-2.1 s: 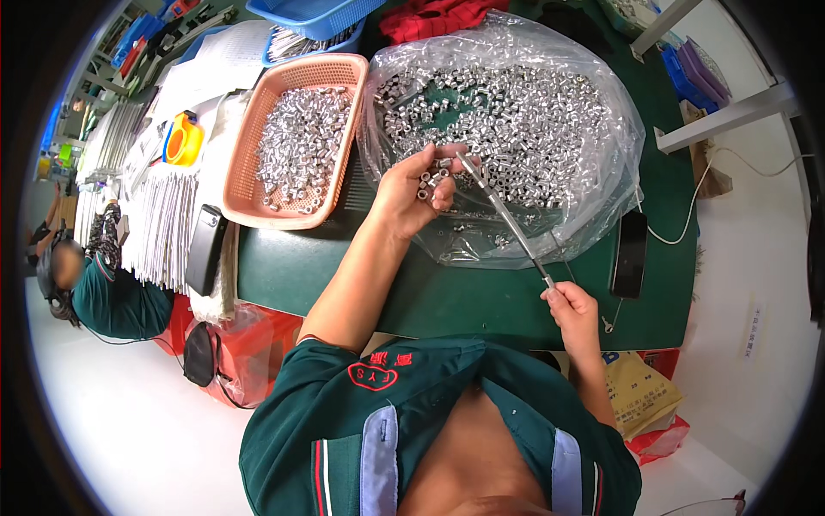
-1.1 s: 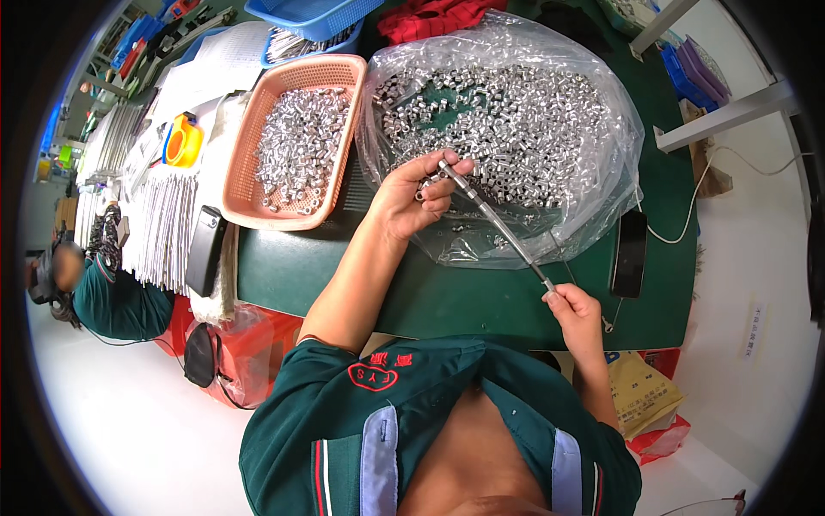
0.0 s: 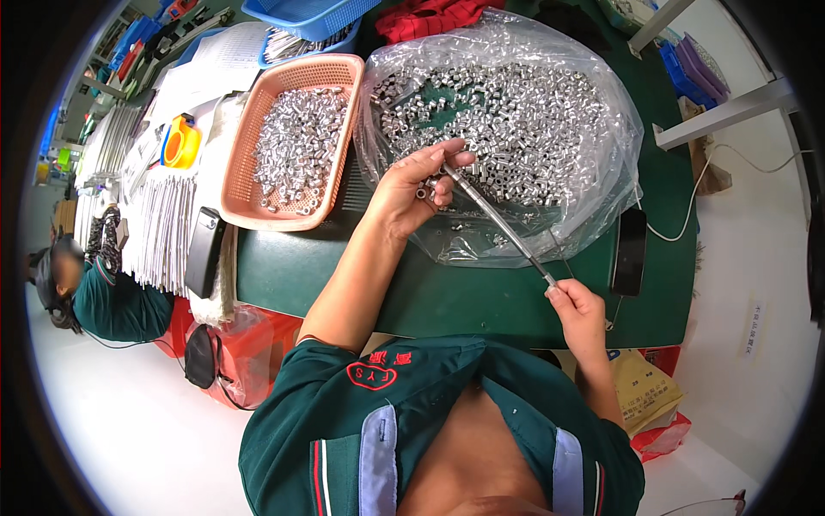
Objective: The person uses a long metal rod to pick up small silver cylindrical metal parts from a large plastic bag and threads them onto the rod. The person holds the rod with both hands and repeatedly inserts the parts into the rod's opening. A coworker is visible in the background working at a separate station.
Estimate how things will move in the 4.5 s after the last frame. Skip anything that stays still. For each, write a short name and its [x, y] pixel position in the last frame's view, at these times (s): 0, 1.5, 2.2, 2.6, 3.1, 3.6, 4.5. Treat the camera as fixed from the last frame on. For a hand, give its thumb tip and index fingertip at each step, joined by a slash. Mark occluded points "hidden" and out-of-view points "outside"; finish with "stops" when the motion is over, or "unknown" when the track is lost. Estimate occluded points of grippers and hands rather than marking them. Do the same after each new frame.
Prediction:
long metal rod: [505, 228] [509, 228] [511, 229] [499, 229] [507, 210] [514, 223] [491, 237]
handful of silver cylindrical parts: [428, 188] [424, 184] [421, 194] [419, 196] [423, 171] [429, 163] [417, 150]
left hand: [439, 151]/[459, 145] [432, 157]/[452, 144] [439, 159]/[449, 138] [442, 158]/[453, 141] [413, 135]/[443, 140] [421, 143]/[439, 134] [431, 156]/[428, 128]
right hand: [553, 291]/[553, 292] [563, 290]/[562, 292] [566, 288]/[569, 288] [550, 293]/[551, 294] [548, 284]/[542, 292] [551, 292]/[546, 300] [540, 305]/[539, 308]

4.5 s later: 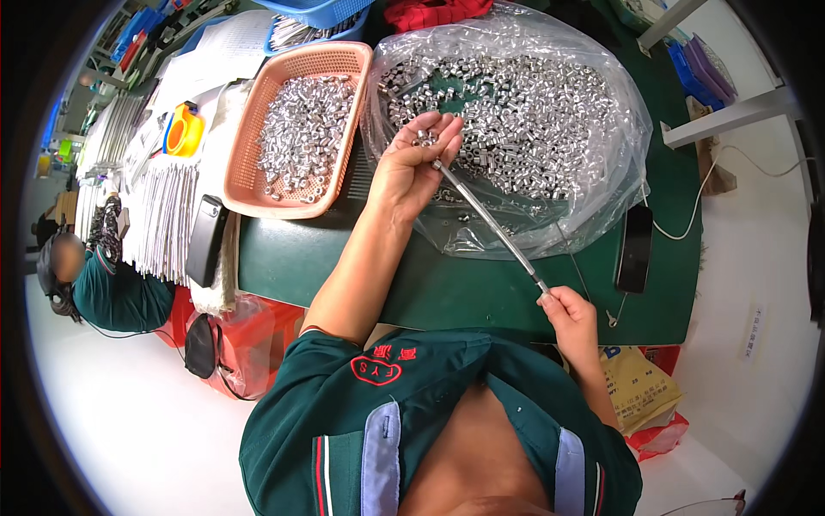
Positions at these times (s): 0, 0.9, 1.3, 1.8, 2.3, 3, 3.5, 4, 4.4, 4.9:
handful of silver cylindrical parts: [424, 139] [425, 137] [426, 140] [435, 137] [425, 137] [429, 144] [432, 152] [437, 161] [437, 162] [439, 174]
left hand: [438, 146]/[436, 117] [439, 144]/[439, 122] [437, 145]/[429, 122] [436, 139]/[439, 121] [432, 139]/[432, 119] [415, 128]/[434, 116] [424, 128]/[443, 119] [425, 130]/[456, 125] [428, 129]/[461, 127] [445, 142]/[461, 154]

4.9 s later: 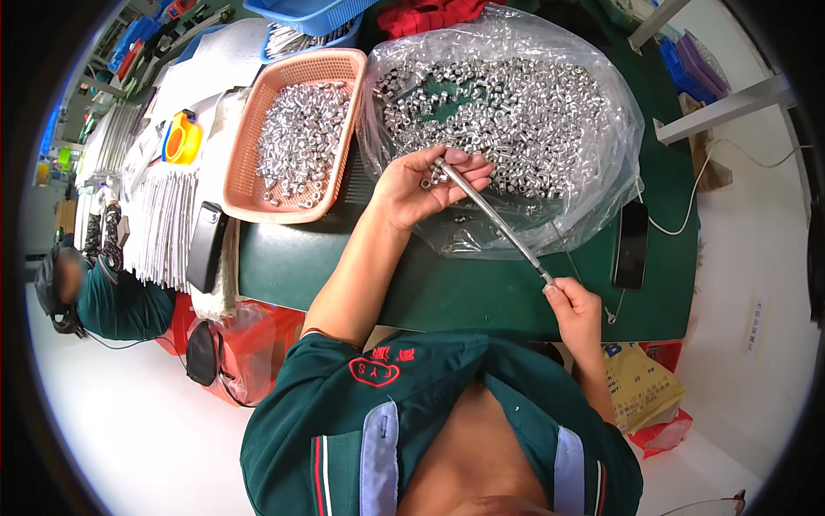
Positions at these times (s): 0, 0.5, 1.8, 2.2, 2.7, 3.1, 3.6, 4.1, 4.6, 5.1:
long metal rod: [500, 224] [498, 224] [489, 221] [511, 210] [509, 234] [523, 240] [500, 232] [500, 227] [502, 229] [463, 192]
handful of silver cylindrical parts: [434, 177] [441, 178] [447, 179] [434, 164] [434, 176] [438, 188] [447, 179] [448, 170] [457, 184] [415, 140]
left hand: [440, 145]/[455, 157] [437, 140]/[456, 157] [432, 138]/[464, 150] [409, 125]/[460, 126] [439, 140]/[467, 135] [451, 151]/[479, 155] [432, 138]/[462, 136] [432, 137]/[462, 128] [435, 144]/[451, 165] [424, 166]/[464, 163]
right hand: [550, 290]/[551, 290] [542, 293]/[538, 302] [526, 285]/[522, 304] [548, 285]/[542, 299] [558, 294]/[558, 299] [585, 291]/[594, 291] [549, 292]/[547, 298] [546, 294]/[543, 302] [552, 292]/[551, 299] [512, 274]/[507, 284]

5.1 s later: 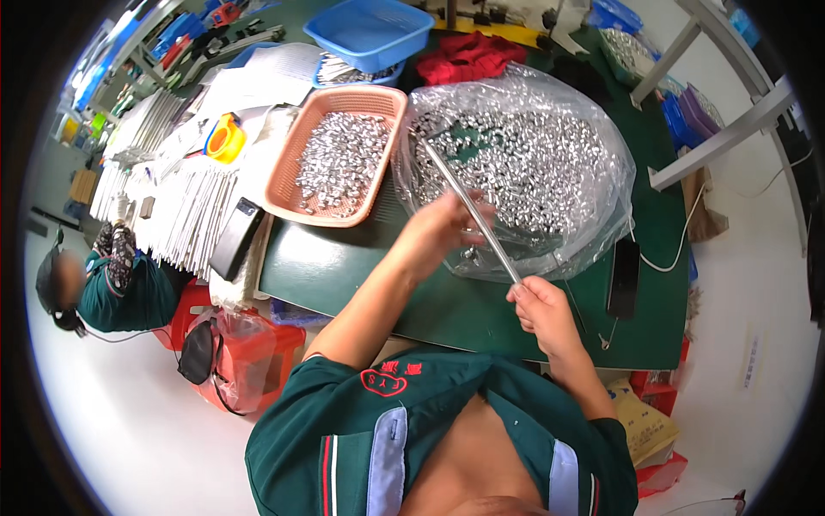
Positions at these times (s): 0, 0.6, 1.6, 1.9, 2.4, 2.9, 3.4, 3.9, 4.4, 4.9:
long metal rod: [478, 218] [421, 230] [522, 261] [508, 281] [502, 287] [509, 288] [539, 266] [530, 275] [515, 274] [508, 266]
handful of silver cylindrical parts: [443, 170] [361, 163] hidden hidden hidden hidden hidden hidden hidden hidden
small silver cylindrical part: hidden hidden [466, 249] [452, 225] [456, 228] [482, 249] [531, 238] [516, 248] [499, 251] [491, 241]
small silver cylindrical part: hidden hidden hidden hidden hidden hidden [509, 266] [483, 211] [482, 208] [472, 199]
left hand: [450, 190]/[481, 195] [378, 167]/[397, 181] [464, 252]/[463, 242] [445, 224]/[453, 215] [456, 222]/[455, 218] [492, 263]/[490, 229] [499, 269]/[509, 259] [478, 203]/[483, 206] [480, 197]/[483, 201] [470, 188]/[466, 197]
right hand: [516, 290]/[511, 300] [458, 295]/[447, 300] [544, 323]/[545, 333] [555, 332]/[555, 337] [556, 334]/[558, 340] [544, 331]/[541, 340] [562, 330]/[557, 343] [564, 331]/[559, 341] [556, 331]/[551, 345] [551, 322]/[547, 334]

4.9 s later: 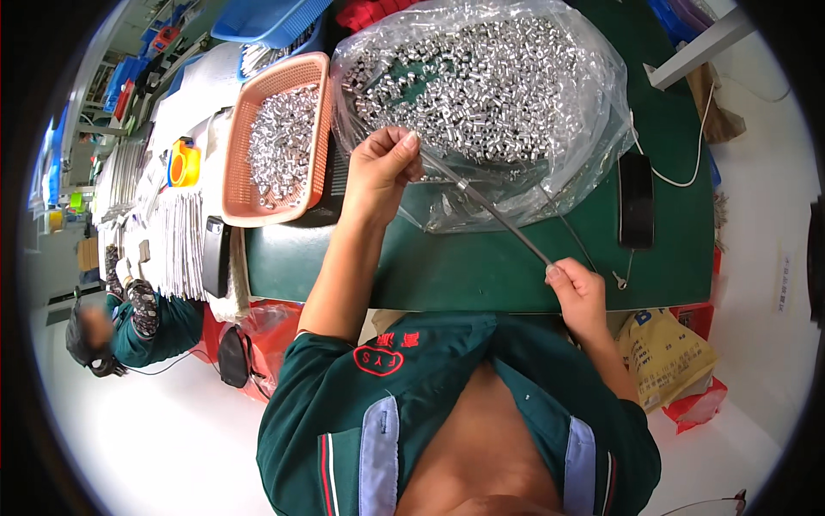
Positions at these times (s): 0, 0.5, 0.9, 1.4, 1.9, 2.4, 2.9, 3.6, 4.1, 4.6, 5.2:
long metal rod: [490, 209] [478, 210] [475, 201] [479, 198] [493, 178] [453, 196] [438, 205] [470, 195] [480, 193] [480, 195] [486, 185]
small silver cylindrical part: [463, 184] [449, 185] [445, 174] [449, 169] hidden hidden hidden hidden hidden hidden hidden
left hand: [411, 135]/[412, 146] [394, 141]/[398, 145] [399, 142]/[413, 150] [447, 181]/[449, 177] [443, 201]/[432, 200] [416, 167]/[422, 169] [341, 149]/[364, 149] [297, 124]/[289, 110] [463, 113]/[453, 77] [486, 99]/[477, 79] [430, 57]/[445, 67]
right hand: [551, 268]/[550, 281] [537, 268]/[539, 282] [534, 264]/[534, 278] [535, 261]/[532, 284] [541, 253]/[540, 276] [512, 258]/[515, 281] [503, 260]/[506, 281] [526, 257]/[526, 273] [534, 264]/[532, 277] stops

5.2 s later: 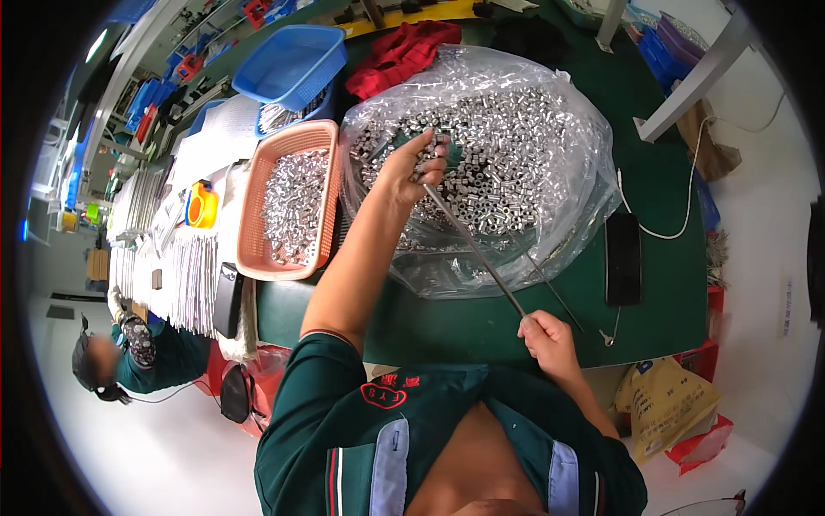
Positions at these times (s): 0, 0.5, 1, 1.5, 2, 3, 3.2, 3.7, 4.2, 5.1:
handful of silver cylindrical parts: [427, 157] [408, 189] [399, 220] [399, 224] [395, 225] [392, 235] [389, 238] [394, 237] [398, 229] [408, 223]
left hand: [430, 130]/[443, 140] [400, 160]/[422, 165] [393, 187]/[411, 204] [392, 190]/[413, 198] [385, 192]/[411, 198] [392, 200]/[420, 211] [392, 204]/[420, 214] [391, 202]/[415, 209] [379, 199]/[400, 209] [392, 191]/[427, 202]
right hand: [524, 323]/[522, 336] [530, 314]/[527, 332] [526, 317]/[525, 334] [525, 320]/[525, 335] [527, 322]/[526, 337] [544, 318]/[548, 324] [548, 314]/[554, 318] [544, 316]/[549, 322] [526, 318]/[533, 326] [522, 315]/[519, 328]

